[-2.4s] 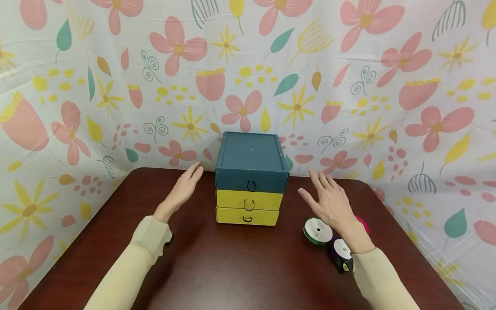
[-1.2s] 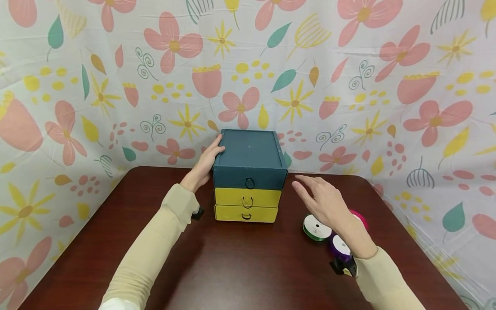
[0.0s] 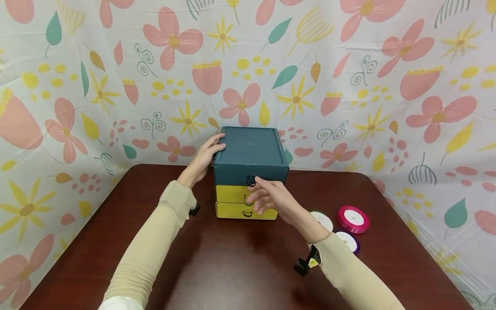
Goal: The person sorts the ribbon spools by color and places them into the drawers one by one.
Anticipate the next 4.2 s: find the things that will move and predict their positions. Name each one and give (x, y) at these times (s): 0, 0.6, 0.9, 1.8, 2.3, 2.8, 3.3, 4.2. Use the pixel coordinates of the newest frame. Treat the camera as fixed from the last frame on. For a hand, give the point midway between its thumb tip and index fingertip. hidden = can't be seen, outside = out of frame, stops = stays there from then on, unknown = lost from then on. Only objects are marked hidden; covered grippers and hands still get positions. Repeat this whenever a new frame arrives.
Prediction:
teal drawer: (250, 175) (250, 176) (251, 176) (251, 181) (251, 185) (251, 188) (251, 191) (251, 195)
right hand: (259, 185) (256, 186) (256, 188) (256, 199) (256, 208) (256, 218) (257, 225) (257, 238)

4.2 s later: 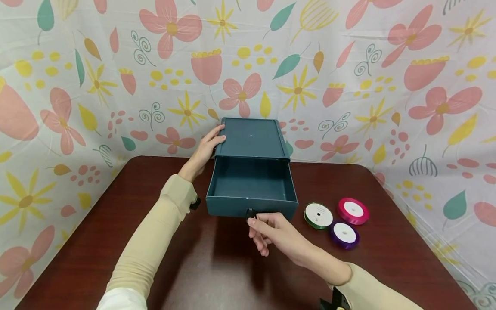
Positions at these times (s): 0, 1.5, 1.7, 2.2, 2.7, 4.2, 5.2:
green ribbon spool: (318, 216) (318, 216) (318, 216) (315, 214) (315, 214) (308, 186) (298, 163)
right hand: (259, 231) (320, 185) (318, 193) (315, 209) (317, 213) (312, 184) (302, 160)

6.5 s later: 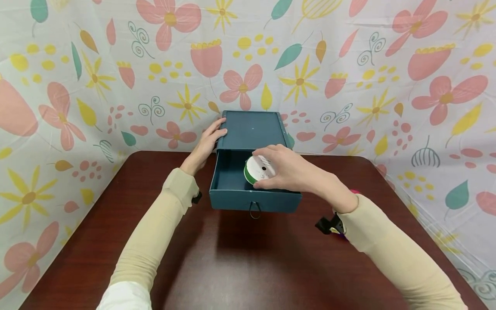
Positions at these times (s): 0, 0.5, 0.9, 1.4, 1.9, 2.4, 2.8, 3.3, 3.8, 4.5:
right hand: (261, 171) (259, 175) (261, 171) (269, 189) (268, 235) (258, 227) (261, 223) (261, 223) (261, 224) (264, 213)

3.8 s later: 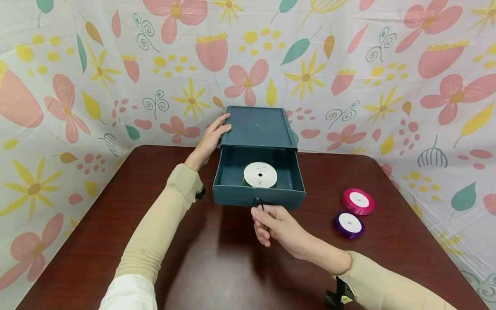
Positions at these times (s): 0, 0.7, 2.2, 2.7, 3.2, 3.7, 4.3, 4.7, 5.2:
teal drawer: (259, 180) (261, 176) (260, 170) (260, 167) (259, 162) (259, 159) stops
right hand: (264, 221) (267, 211) (265, 193) (264, 187) (262, 180) (262, 175) (262, 170) (271, 176) (259, 186)

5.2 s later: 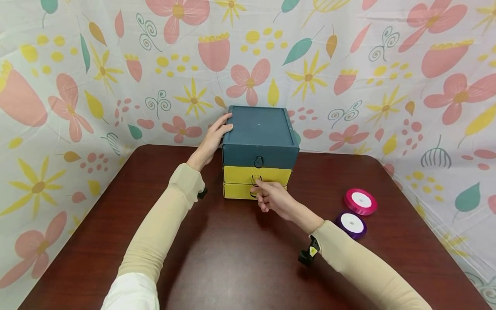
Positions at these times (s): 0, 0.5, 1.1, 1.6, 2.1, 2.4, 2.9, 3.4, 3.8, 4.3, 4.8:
yellow drawer: (257, 176) (257, 176) (258, 176) (258, 180) (257, 183) (257, 184) (257, 186) (257, 189) (258, 192) (258, 195) (258, 196)
right hand: (261, 186) (260, 186) (260, 188) (260, 192) (260, 199) (260, 203) (260, 209) (260, 216) (260, 223) (260, 229) (260, 232)

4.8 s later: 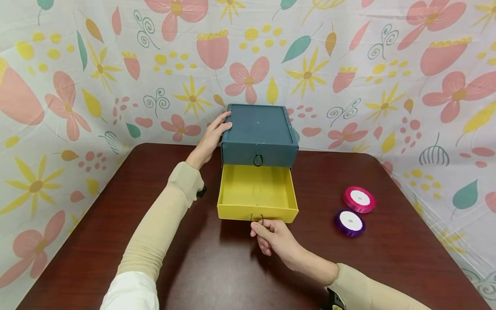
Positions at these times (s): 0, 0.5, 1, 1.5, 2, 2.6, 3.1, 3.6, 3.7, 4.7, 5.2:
purple ribbon spool: (350, 222) (350, 222) (350, 222) (350, 222) (344, 219) (341, 216) (333, 201) (321, 186) (317, 185) (276, 181) (262, 185)
right hand: (260, 231) (270, 233) (318, 199) (349, 208) (351, 222) (346, 217) (337, 201) (325, 186) (321, 184) (280, 181) (267, 185)

